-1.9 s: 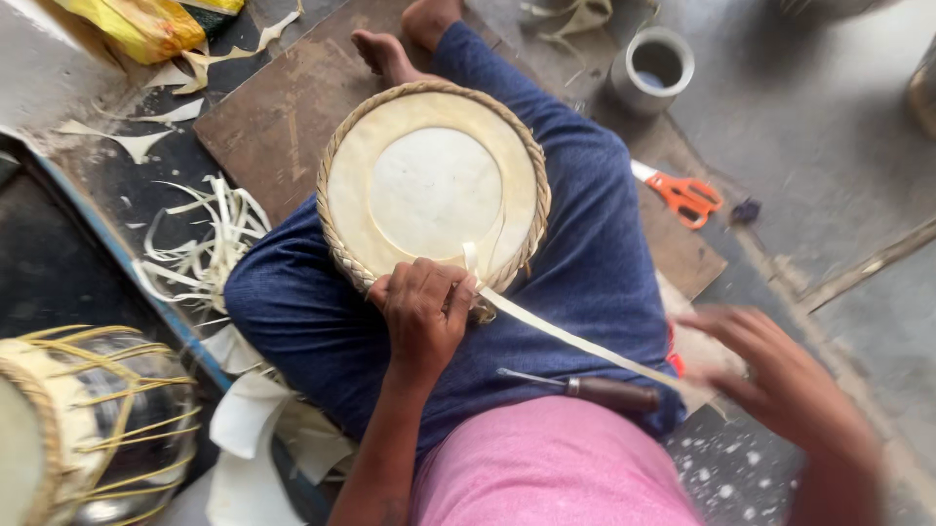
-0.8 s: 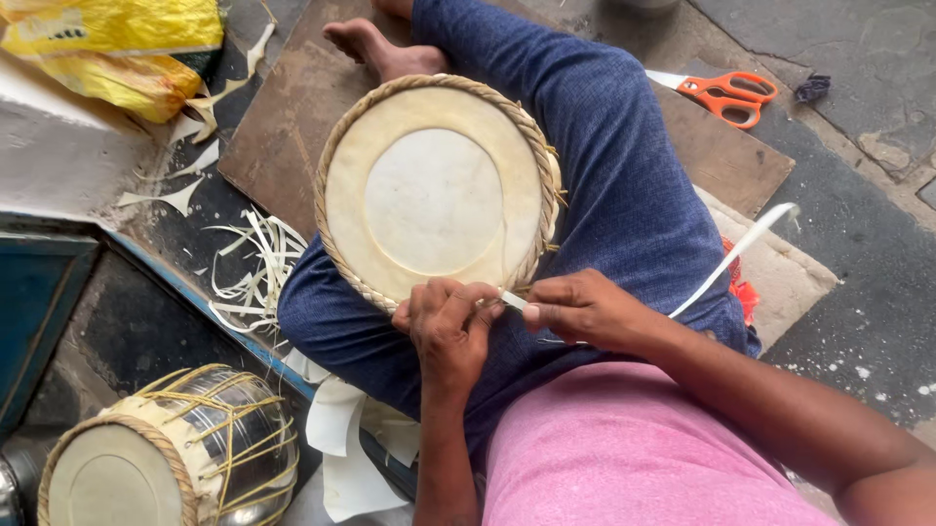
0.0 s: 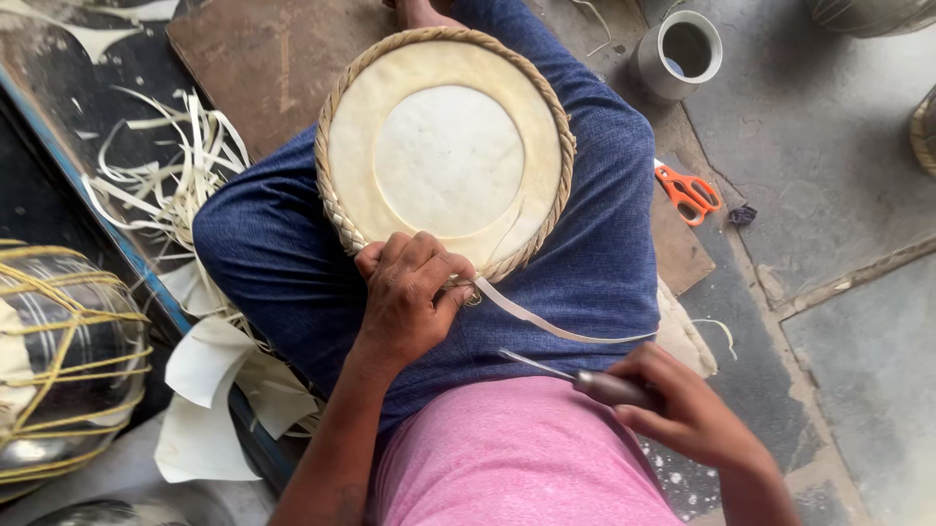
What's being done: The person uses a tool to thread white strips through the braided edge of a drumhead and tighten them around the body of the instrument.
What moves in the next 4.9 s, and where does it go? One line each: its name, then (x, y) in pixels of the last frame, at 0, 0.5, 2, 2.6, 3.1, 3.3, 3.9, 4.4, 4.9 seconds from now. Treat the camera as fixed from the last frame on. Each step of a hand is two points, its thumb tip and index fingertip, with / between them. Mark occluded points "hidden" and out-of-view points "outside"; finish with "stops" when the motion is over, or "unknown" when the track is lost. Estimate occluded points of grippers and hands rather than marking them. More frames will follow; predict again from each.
metal drum with cream head and braided rim: (445, 158) (444, 152) (436, 151) (444, 139) (466, 138) (462, 156) (488, 139) (464, 140) (469, 140)
long white lacing strip: (559, 330) (543, 321) (535, 324) (534, 290) (651, 328) (631, 336) (690, 332) (649, 326) (628, 326)
awl with dark wooden handle: (603, 386) (608, 320) (577, 302) (577, 307) (553, 321) (528, 326) (570, 332) (548, 314) (539, 317)
left hand: (476, 289)/(469, 280) (489, 285)/(478, 272) (482, 282)/(468, 270) (490, 264)/(480, 252) (494, 258)/(492, 242) (520, 216)/(513, 211) (550, 243)/(564, 229) (514, 253)/(508, 246) (495, 244)/(486, 241)
right hand: (616, 412)/(611, 378) (628, 350)/(601, 289) (590, 323)/(569, 282) (582, 326)/(567, 287) (564, 303)/(526, 279) (530, 329)/(513, 318) (566, 267)/(559, 263) (526, 335)/(536, 291) (519, 330)/(514, 299)

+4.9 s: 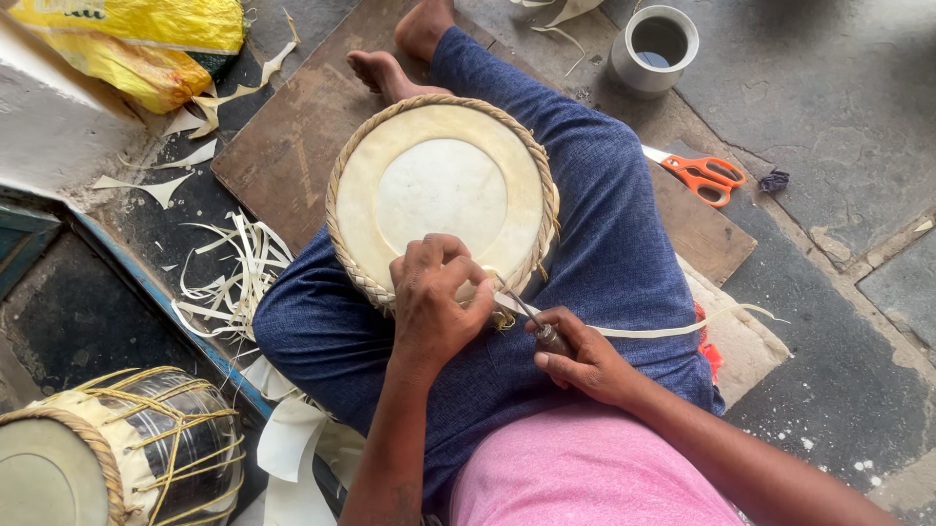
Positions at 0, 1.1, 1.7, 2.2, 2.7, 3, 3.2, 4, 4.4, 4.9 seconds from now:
long white lacing strip: (629, 333) (600, 350) (520, 314) (552, 322) (559, 325) (597, 267) (581, 144) (552, 225) (554, 246) (602, 261)
awl with dark wooden handle: (553, 342) (608, 405) (612, 373) (612, 373) (631, 395) (610, 353) (582, 315) (557, 292) (506, 285) (555, 330)
left hand: (488, 285)/(478, 285) (496, 294)/(490, 273) (491, 322)/(489, 292) (509, 296)/(508, 285) (470, 265)/(467, 250) (477, 208)/(450, 223) (468, 195)/(440, 227) (450, 226)/(434, 236) (443, 231)/(425, 236) (500, 302)/(490, 292)
right hand: (538, 358)/(529, 330) (606, 402)/(596, 370) (538, 312)/(551, 327) (539, 270)/(536, 296) (649, 415)/(633, 381) (633, 380)/(602, 345) (593, 343)/(582, 293) (570, 284)/(537, 261) (516, 306)/(510, 259) (588, 355)/(579, 333)

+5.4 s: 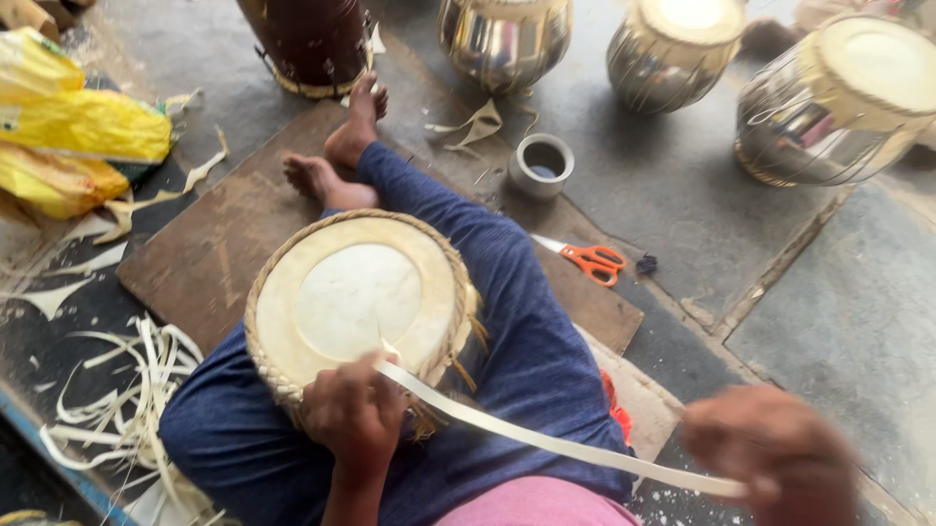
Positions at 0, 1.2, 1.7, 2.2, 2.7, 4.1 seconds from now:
metal drum with cream head and braided rim: (363, 314) (365, 317) (353, 327) (346, 322) (343, 323) (351, 316)
long white lacing strip: (548, 443) (316, 458) (204, 409) (206, 322) (210, 316) (402, 369)
awl with dark wooden handle: hidden (457, 399) (460, 414) (445, 412) (442, 413) (526, 485)
left hand: (388, 360)/(377, 361) (479, 430)/(475, 407) (386, 373)/(381, 372) (388, 375)/(383, 380) (395, 376)/(386, 377) (397, 358)/(386, 355)
right hand: (739, 475)/(719, 486) (487, 434)/(486, 431) (464, 444)/(470, 404) (452, 443)/(458, 413) (449, 445)/(457, 412) (535, 497)/(507, 474)

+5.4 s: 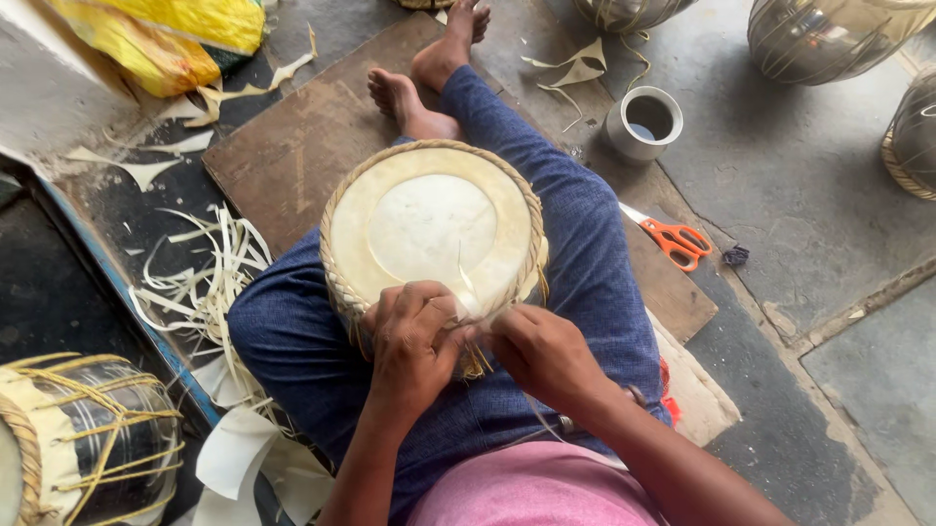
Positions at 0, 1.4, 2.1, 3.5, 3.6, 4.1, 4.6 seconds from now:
metal drum with cream head and braided rim: (433, 245) (412, 248) (413, 264) (428, 258) (427, 259) (415, 259) (407, 264)
long white lacing strip: (519, 387) (542, 398) (580, 335) (624, 344) (625, 346) (622, 341) (622, 336)
awl with dark wooden handle: (632, 396) (636, 433) (528, 359) (498, 358) stops
left hand: (473, 327)/(455, 302) (416, 269)/(398, 277) (462, 299)/(417, 272) (453, 295)/(467, 291) (447, 307)/(456, 299) (423, 288)/(417, 282) (419, 277)/(409, 278)
right hand: (489, 344)/(505, 336) (650, 463)/(616, 424) (525, 381)/(519, 321) (474, 313)/(482, 315) (469, 313)/(484, 311) (486, 291)/(500, 294) (479, 324)/(503, 319)

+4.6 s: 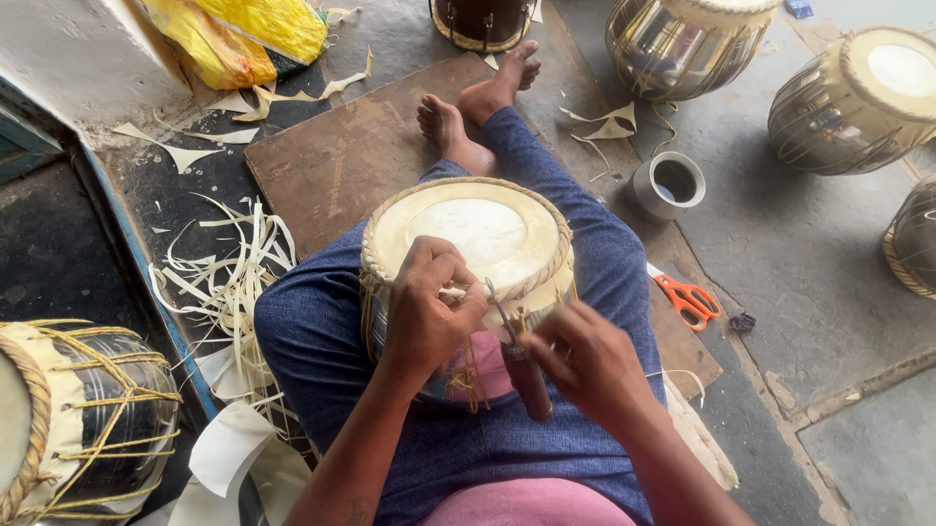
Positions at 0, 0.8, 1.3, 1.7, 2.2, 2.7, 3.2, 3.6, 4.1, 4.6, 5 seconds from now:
long white lacing strip: (665, 371) (627, 383) (622, 384) (617, 383) (639, 385) (644, 384) (632, 408) (687, 488) (645, 401) (569, 376) (588, 401)
awl with dark wooden handle: (525, 374) (511, 373) (507, 375) (506, 373) (515, 381) (516, 383) (499, 394) (517, 363) (550, 341) (682, 309) (710, 216)
left hand: (477, 288)/(468, 288) (478, 288)/(469, 288) (485, 290)/(477, 289) (480, 289)/(470, 285) (488, 289)/(484, 287) (490, 301)/(481, 282) (484, 312)/(467, 288) (490, 303)/(477, 282) (491, 312)/(486, 299) (490, 311)/(472, 280) (491, 347)/(478, 324)
right hand: (524, 342)/(546, 341) (503, 415)/(519, 370) (493, 405)/(519, 366) (489, 399)/(520, 365) (503, 374)/(528, 335) (522, 293)/(534, 292) (489, 407)/(499, 351) (510, 389)/(506, 357) (534, 347)/(543, 328) (666, 330)/(657, 285) (702, 224)/(724, 217)

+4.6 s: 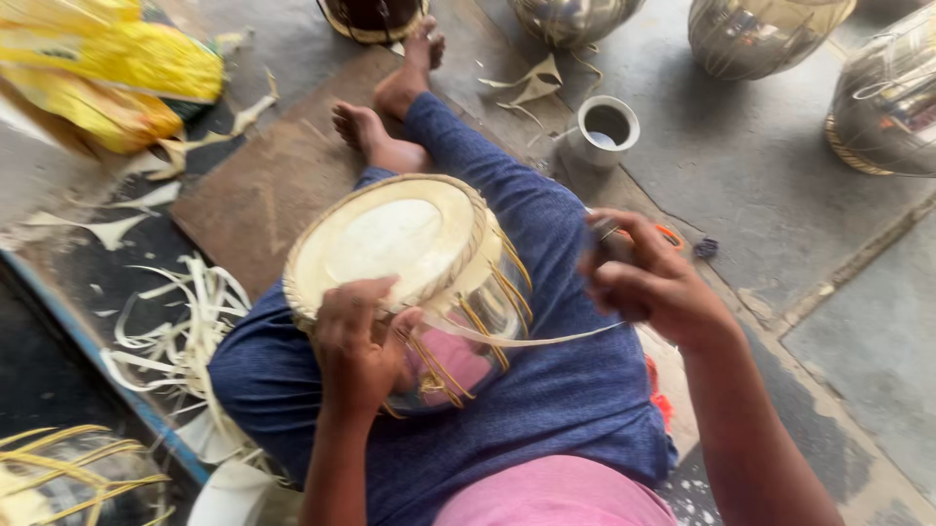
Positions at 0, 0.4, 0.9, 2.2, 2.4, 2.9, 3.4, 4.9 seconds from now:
metal drum with cream head and braided rim: (399, 278) (398, 261) (395, 263) (364, 269) (376, 253) (379, 264) (382, 264) (389, 254)
long white lacing strip: (534, 342) (559, 360) (514, 367) (514, 367) (514, 367) (514, 367) (514, 367) (508, 392)
awl with dark wooden handle: (614, 256) (644, 141) (653, 96) (369, 275) (373, 292) (397, 298) (416, 310) (438, 280)
left hand: (421, 309)/(394, 284) (435, 343)/(416, 325) (437, 353)/(417, 336) (390, 328)/(389, 315) (392, 331)/(387, 311) (386, 327)/(380, 310) (387, 328)/(383, 310) (406, 396)/(400, 419)
right hand: (604, 281)/(590, 235) (639, 150)/(659, 137) (658, 107)/(665, 95) (323, 224)/(307, 238) (311, 253)/(307, 266) (375, 203)/(392, 241) (378, 248)/(386, 275) (583, 358)/(583, 363)

